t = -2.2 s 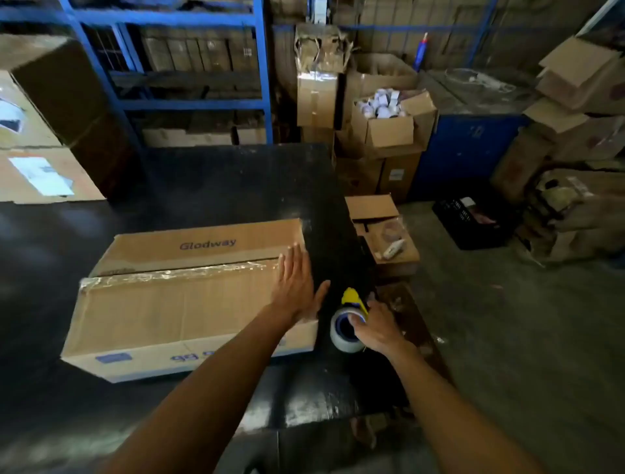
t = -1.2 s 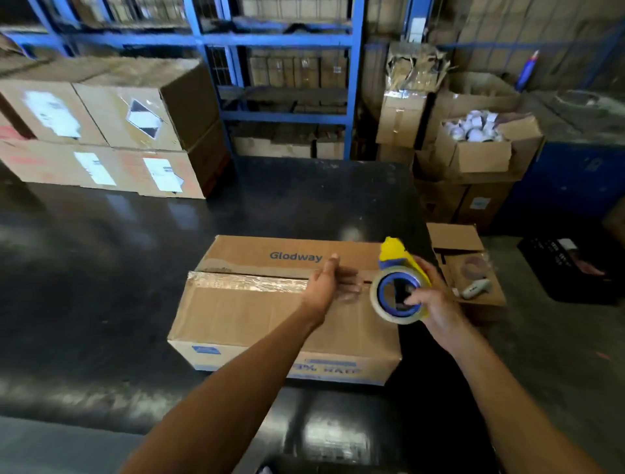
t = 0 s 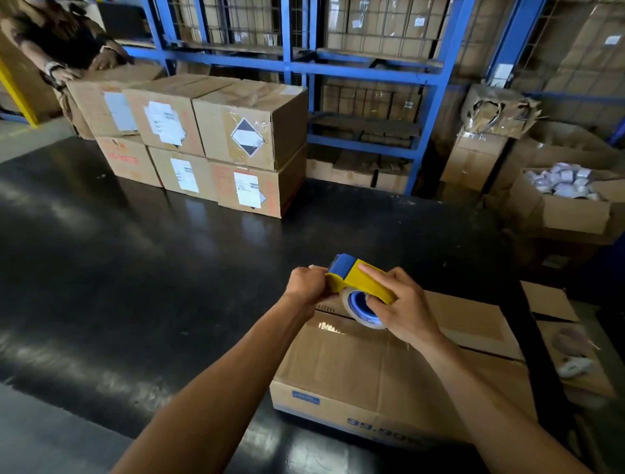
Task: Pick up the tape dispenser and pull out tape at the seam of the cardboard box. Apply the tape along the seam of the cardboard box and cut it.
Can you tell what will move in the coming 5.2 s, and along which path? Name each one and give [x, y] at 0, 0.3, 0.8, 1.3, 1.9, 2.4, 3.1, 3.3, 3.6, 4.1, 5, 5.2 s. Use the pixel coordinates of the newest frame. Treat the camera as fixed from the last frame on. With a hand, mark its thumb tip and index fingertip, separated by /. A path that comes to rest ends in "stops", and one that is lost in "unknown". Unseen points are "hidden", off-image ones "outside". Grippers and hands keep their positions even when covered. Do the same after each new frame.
Glodway cardboard box: [400, 369] [400, 369] [400, 369] [400, 369] [397, 356] [407, 362] [413, 368] [408, 368] [408, 368] [406, 365] stops
yellow and blue tape dispenser: [361, 289] [377, 303] [367, 317] [366, 318] [366, 320] [426, 334] [432, 340] [464, 345] [494, 355] [499, 355] [579, 373] [596, 378]
left hand: [322, 278]/[334, 279] [279, 283]/[291, 287] [280, 309]/[290, 313] [291, 320]/[286, 332] [330, 329]/[327, 302] [332, 330]/[328, 300] [412, 367]/[388, 320] [413, 367]/[389, 320] [420, 368]/[394, 321] [486, 394]/[446, 333] [564, 423]/[500, 351] [560, 426]/[499, 350]
right hand: [370, 297]/[364, 263] [383, 311]/[369, 277] [371, 329]/[359, 303] [371, 333]/[356, 304] [362, 324]/[349, 302] [421, 339]/[398, 314] [423, 347]/[402, 324] [458, 354]/[432, 331] [488, 363]/[461, 338] [494, 365]/[467, 337] [578, 385]/[542, 353] [596, 390]/[559, 359]

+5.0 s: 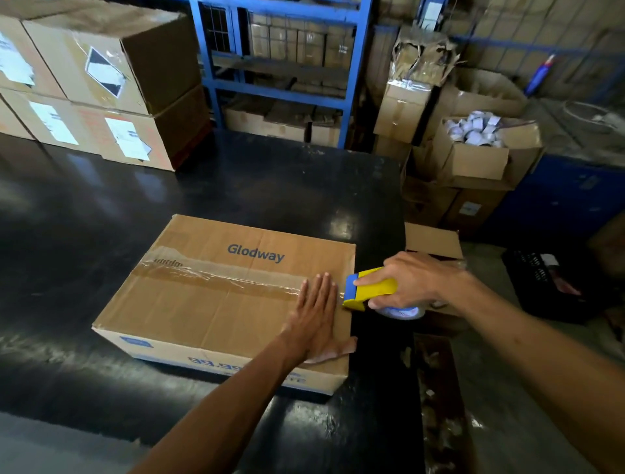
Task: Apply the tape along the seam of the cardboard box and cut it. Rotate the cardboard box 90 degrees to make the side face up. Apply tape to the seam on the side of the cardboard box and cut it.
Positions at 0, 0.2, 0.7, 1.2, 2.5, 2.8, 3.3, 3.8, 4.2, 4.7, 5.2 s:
Glodway cardboard box: [234, 298] [237, 298] [239, 297] [237, 296] [273, 303] [273, 303] [273, 303] [273, 303] [273, 303] [273, 303] [274, 297]
yellow and blue tape dispenser: [377, 292] [390, 295] [374, 314] [389, 285] [314, 330] [268, 367] [251, 372] [277, 384] [272, 379] [273, 377] [268, 375]
left hand: [361, 337]/[333, 282] [360, 340]/[333, 281] [358, 335]/[335, 281] [355, 310]/[315, 271] [242, 286]/[275, 304] [218, 304]/[244, 319] [205, 337]/[203, 326] [182, 357]/[173, 340] [186, 356]/[174, 340] [156, 345]/[151, 329] [221, 370]/[237, 334]
right hand: [369, 302]/[356, 278] [384, 306]/[369, 283] [366, 330]/[356, 308] [378, 277]/[385, 255] [305, 343]/[325, 286] [260, 394]/[260, 338] [247, 404]/[243, 347] [272, 412]/[265, 367] [265, 406]/[260, 361] [263, 402]/[257, 359] [261, 398]/[254, 356]

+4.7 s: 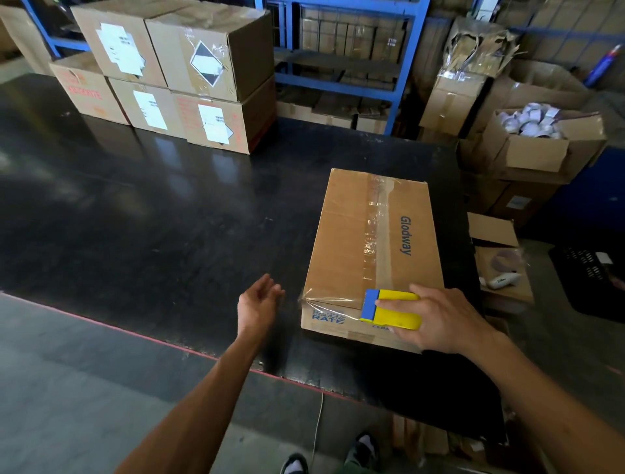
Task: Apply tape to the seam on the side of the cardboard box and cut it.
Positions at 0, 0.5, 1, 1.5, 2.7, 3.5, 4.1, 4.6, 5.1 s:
Glodway cardboard box: [374, 258] [373, 255] [373, 257] [375, 256] [381, 255] [389, 258] [381, 259] [365, 262] [356, 271]
yellow and blue tape dispenser: [393, 309] [387, 308] [433, 319] [432, 319] [481, 327] [478, 337] [504, 327] [484, 294] [435, 282]
left hand: [280, 286]/[270, 275] [334, 310]/[343, 283] [314, 306]/[326, 278] [381, 320]/[392, 292] [431, 325]/[433, 292] [433, 327]/[436, 293] [453, 296]/[420, 265] [410, 311]/[371, 258] [341, 327]/[340, 252]
right hand: [388, 326]/[376, 296] [384, 324]/[372, 294] [429, 337]/[412, 303] [431, 335]/[413, 305] [489, 355]/[468, 320] [497, 373]/[474, 339] [508, 361]/[498, 329] [476, 283]/[483, 264] [429, 268]/[441, 254]

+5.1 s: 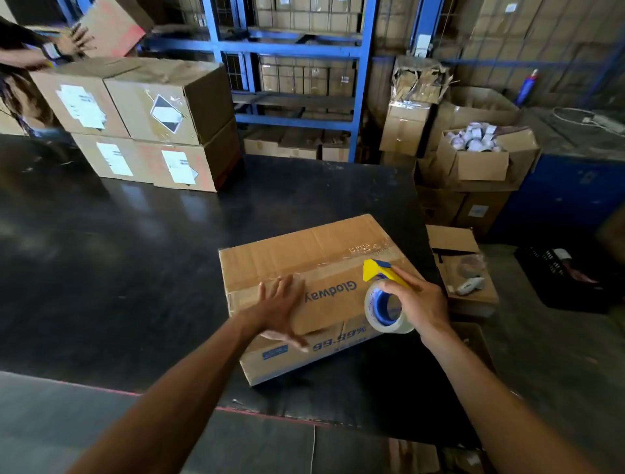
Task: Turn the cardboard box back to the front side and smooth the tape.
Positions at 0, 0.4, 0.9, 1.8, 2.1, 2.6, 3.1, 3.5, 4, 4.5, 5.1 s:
Glodway cardboard box: [317, 293] [298, 288] [292, 285] [314, 275] [328, 282] [322, 282] stops
yellow and blue tape dispenser: [388, 295] [389, 298] [411, 299] [391, 299] [394, 303] [378, 306] [337, 328] [312, 327] [319, 329] [342, 321] [346, 333]
left hand: [307, 351]/[301, 277] [266, 333]/[289, 279] [395, 322]/[342, 282] [340, 337]/[342, 289] [312, 340]/[335, 298] [329, 316]/[334, 294] [298, 298]/[312, 305] [282, 298]/[294, 308] [290, 316]/[293, 316] [245, 301]/[248, 300] [251, 317]/[252, 314]
right hand: [380, 282]/[390, 268] [384, 284]/[393, 270] [403, 283]/[416, 271] [385, 283]/[394, 272] [389, 287]/[399, 275] [369, 303]/[379, 278] [339, 349]/[333, 311] [314, 348]/[305, 311] [319, 347]/[312, 310] [340, 342]/[330, 305] [352, 359]/[337, 325]

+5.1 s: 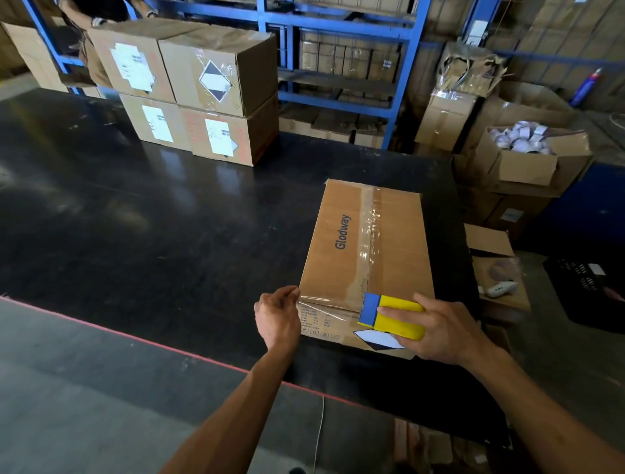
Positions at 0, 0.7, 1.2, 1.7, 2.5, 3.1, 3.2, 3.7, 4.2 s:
yellow and blue tape dispenser: [393, 317] [390, 315] [386, 315] [383, 313] [436, 322] [459, 330] [488, 330] [489, 329] [517, 331]
left hand: [294, 290]/[295, 288] [285, 289]/[249, 273] [324, 311]/[338, 286] [322, 313]/[337, 290] [335, 318]/[351, 283] [380, 322]/[389, 292] [380, 320]/[391, 291] [422, 326]/[427, 297] [419, 326]/[426, 297]
right hand: [397, 343]/[383, 308] [391, 338]/[375, 312] [390, 345]/[373, 315] [387, 342]/[372, 312] [439, 357]/[418, 325] [458, 364]/[438, 332] [480, 361]/[458, 326] [484, 360]/[463, 326] [511, 357]/[489, 322]

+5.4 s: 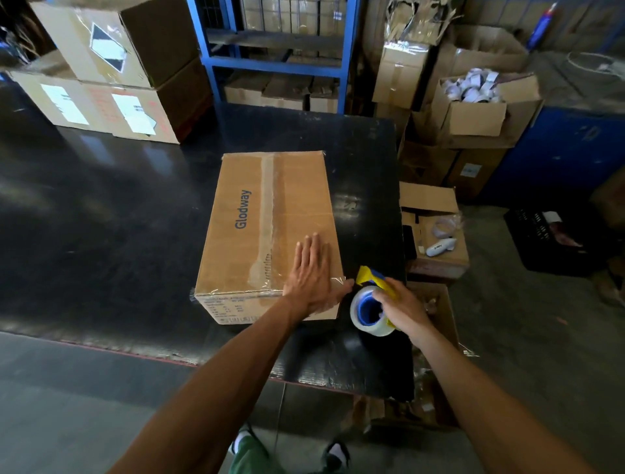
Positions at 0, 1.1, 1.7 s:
Glodway cardboard box: [270, 237] [253, 227] [257, 223]
left hand: [352, 278]/[325, 240] [298, 293]/[263, 245] [213, 267]/[209, 221]
right hand: [372, 290]/[378, 279] [293, 242]/[294, 224] [275, 226]/[297, 208]

